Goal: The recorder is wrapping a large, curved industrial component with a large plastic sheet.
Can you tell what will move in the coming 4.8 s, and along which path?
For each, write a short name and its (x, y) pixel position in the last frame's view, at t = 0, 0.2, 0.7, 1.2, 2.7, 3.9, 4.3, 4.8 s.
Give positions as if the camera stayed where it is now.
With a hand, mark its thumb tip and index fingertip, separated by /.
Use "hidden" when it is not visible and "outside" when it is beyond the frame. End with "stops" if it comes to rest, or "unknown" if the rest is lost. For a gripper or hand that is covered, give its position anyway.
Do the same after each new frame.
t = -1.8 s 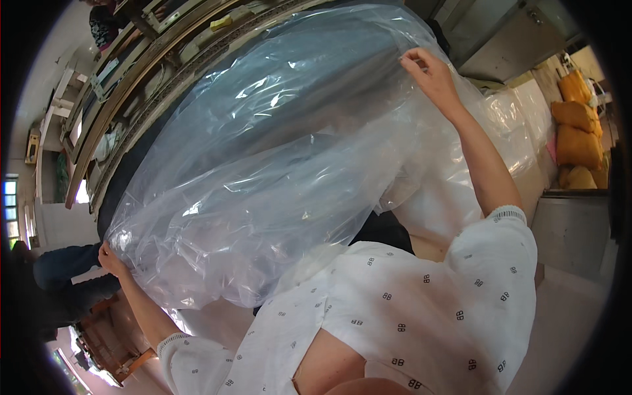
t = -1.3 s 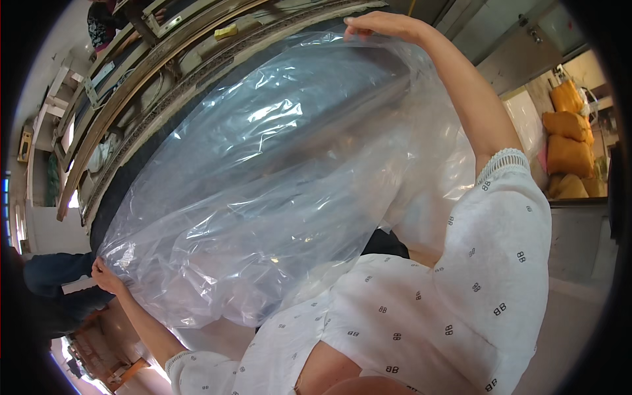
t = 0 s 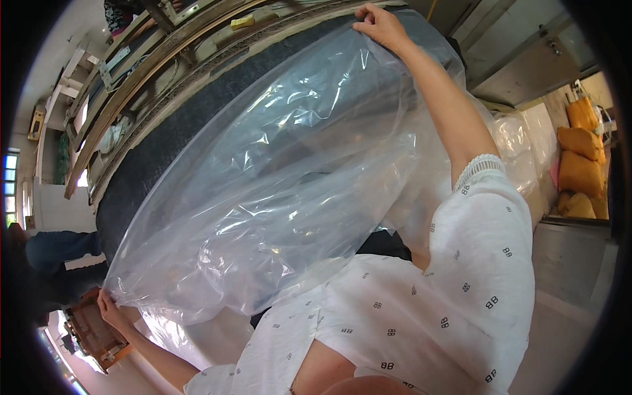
large clear plastic sheet: (286, 183) (264, 180) (268, 157) (267, 147) (302, 156) (279, 213) (281, 205) (296, 165)
left hand: (100, 290)/(101, 285) (100, 284)/(100, 279) (101, 192)/(102, 191) (96, 188)/(94, 195) (297, 51)/(287, 38) (108, 247)/(110, 244) (106, 233)/(108, 231) (112, 222)/(115, 222)
right hand: (358, 25)/(360, 21) (370, 2)/(370, 2) (388, 2)/(388, 0) outside (412, 29)/(405, 37) (387, 123)/(379, 105) (436, 132)/(433, 126) outside

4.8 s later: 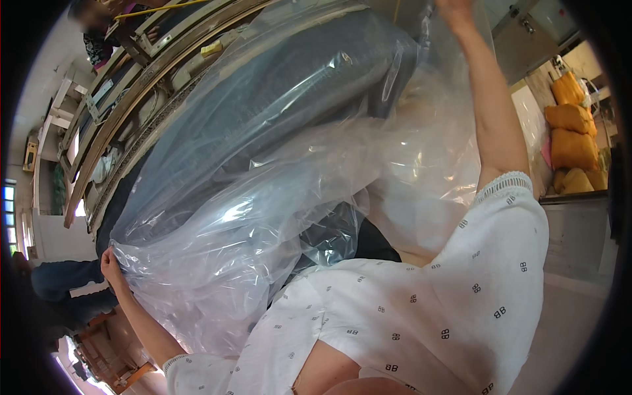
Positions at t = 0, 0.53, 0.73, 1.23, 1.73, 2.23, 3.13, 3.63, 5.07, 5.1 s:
large clear plastic sheet: (272, 178) (263, 184) (250, 213) (249, 229) (257, 217) (282, 211) (263, 201) (264, 207) (232, 204) (237, 197)
left hand: (109, 245)/(112, 245) (109, 227)/(108, 227) (101, 220)/(100, 223) (98, 215)/(98, 218) (104, 220)/(104, 220) (105, 220)/(105, 220) (108, 251)/(107, 252) (109, 251)/(109, 251) (91, 300)/(89, 293) (85, 285)/(84, 280)
right hand: outside (404, 23)/(407, 20) (369, 4)/(366, 4) (293, 229)/(282, 232) (384, 188)/(392, 198) (395, 149)/(391, 149) (498, 81)/(492, 80) (453, 168)/(457, 164) outside outside

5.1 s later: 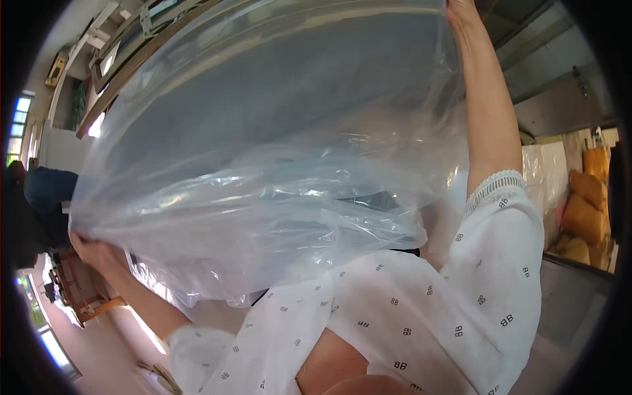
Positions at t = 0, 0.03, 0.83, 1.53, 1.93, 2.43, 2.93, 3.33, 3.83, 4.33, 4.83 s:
large clear plastic sheet: (286, 153) (293, 147) (300, 125) (304, 118) (282, 131) (288, 180) (322, 173) (370, 147) (377, 135) (332, 128) (276, 169)
left hand: (88, 219)/(88, 212) (86, 203)/(87, 197) (116, 127)/(116, 131) (108, 140)/(109, 139) (69, 181)/(70, 178) (96, 293)/(95, 289) (211, 108)/(215, 92) (384, 50)/(391, 39) (292, 33)/(295, 36) (103, 203)/(100, 205) (97, 175)/(97, 178)
right hand: outside outside (425, 5)/(433, 5) outside/(446, 5) (424, 13)/(422, 18) (355, 62)/(355, 53) (379, 81)/(380, 57) (395, 93)/(390, 55) (408, 72)/(386, 52) (452, 66)/(455, 58) (457, 26)/(458, 22)

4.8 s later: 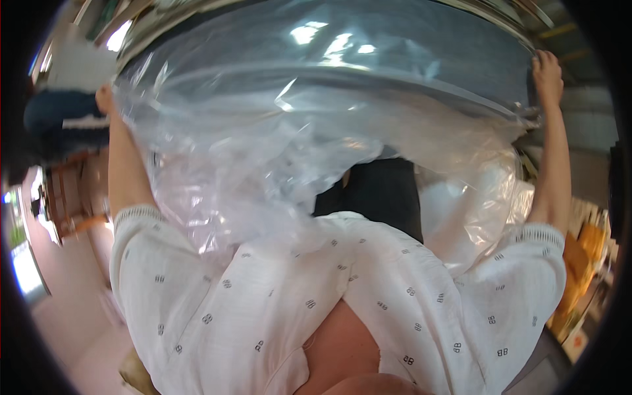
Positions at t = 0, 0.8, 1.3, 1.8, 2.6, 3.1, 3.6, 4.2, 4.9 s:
large clear plastic sheet: (306, 118) (316, 150) (344, 149) (383, 117) (370, 130) (355, 121) (297, 107) (299, 93) (296, 84)
left hand: (99, 90)/(99, 94) (110, 79)/(111, 82) (107, 82)/(106, 86) (115, 74)/(114, 75) (101, 106)/(99, 107) (76, 172)/(77, 168) (81, 101)/(83, 97) (134, 38)/(135, 39) (116, 57)/(119, 54)
right hand: (528, 54)/(529, 51) (566, 149)/(540, 111) (557, 211)/(557, 197) unknown

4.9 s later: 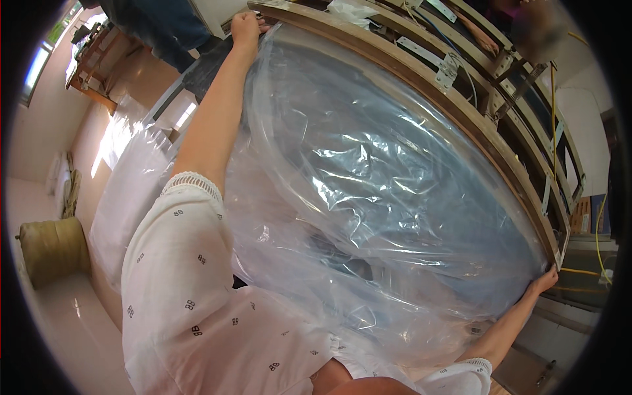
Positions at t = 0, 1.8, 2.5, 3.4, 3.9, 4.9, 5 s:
large clear plastic sheet: (365, 197) (347, 215) (412, 298) (370, 260) (398, 281) (375, 286) (373, 285)
left hand: (254, 13)/(257, 13) (155, 68)/(150, 63) (445, 163)/(439, 156) (297, 105)/(293, 103) (313, 113)/(310, 109) (214, 197)/(214, 190) (224, 220)/(228, 214)
right hand: (555, 262)/(552, 263) (495, 367)/(496, 358) (460, 356)/(456, 349) (482, 310)/(506, 299) (508, 260)/(507, 257) (485, 208)/(492, 206) (487, 212)/(492, 204)

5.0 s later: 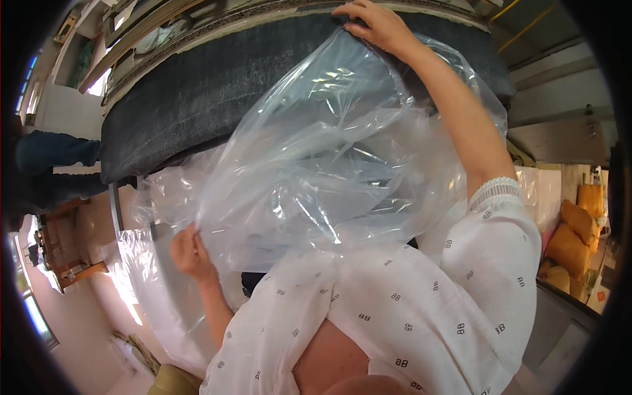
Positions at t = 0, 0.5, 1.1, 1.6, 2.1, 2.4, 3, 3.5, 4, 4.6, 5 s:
large clear plastic sheet: (326, 163) (295, 136) (303, 117) (298, 107) (303, 112) (315, 121) (328, 120) (351, 115) (370, 112) (359, 162) (346, 170)
left hand: (196, 230)/(193, 224) (100, 138)/(105, 135) (167, 46)/(164, 49) (161, 49)/(159, 60) (145, 57)/(142, 57) (129, 91)/(121, 80) (525, 363)/(535, 358) (572, 324)/(594, 288) (495, 376)/(567, 295) (412, 99)/(418, 88) (403, 117)/(416, 92)
right hand: (352, 25)/(350, 16) outside outside outside/(428, 3) (414, 6)/(423, 16) (428, 27)/(436, 44) (464, 61)/(458, 72) (461, 67)/(447, 64) (447, 86)/(432, 84) (420, 113)/(411, 112) (406, 117)/(402, 105)

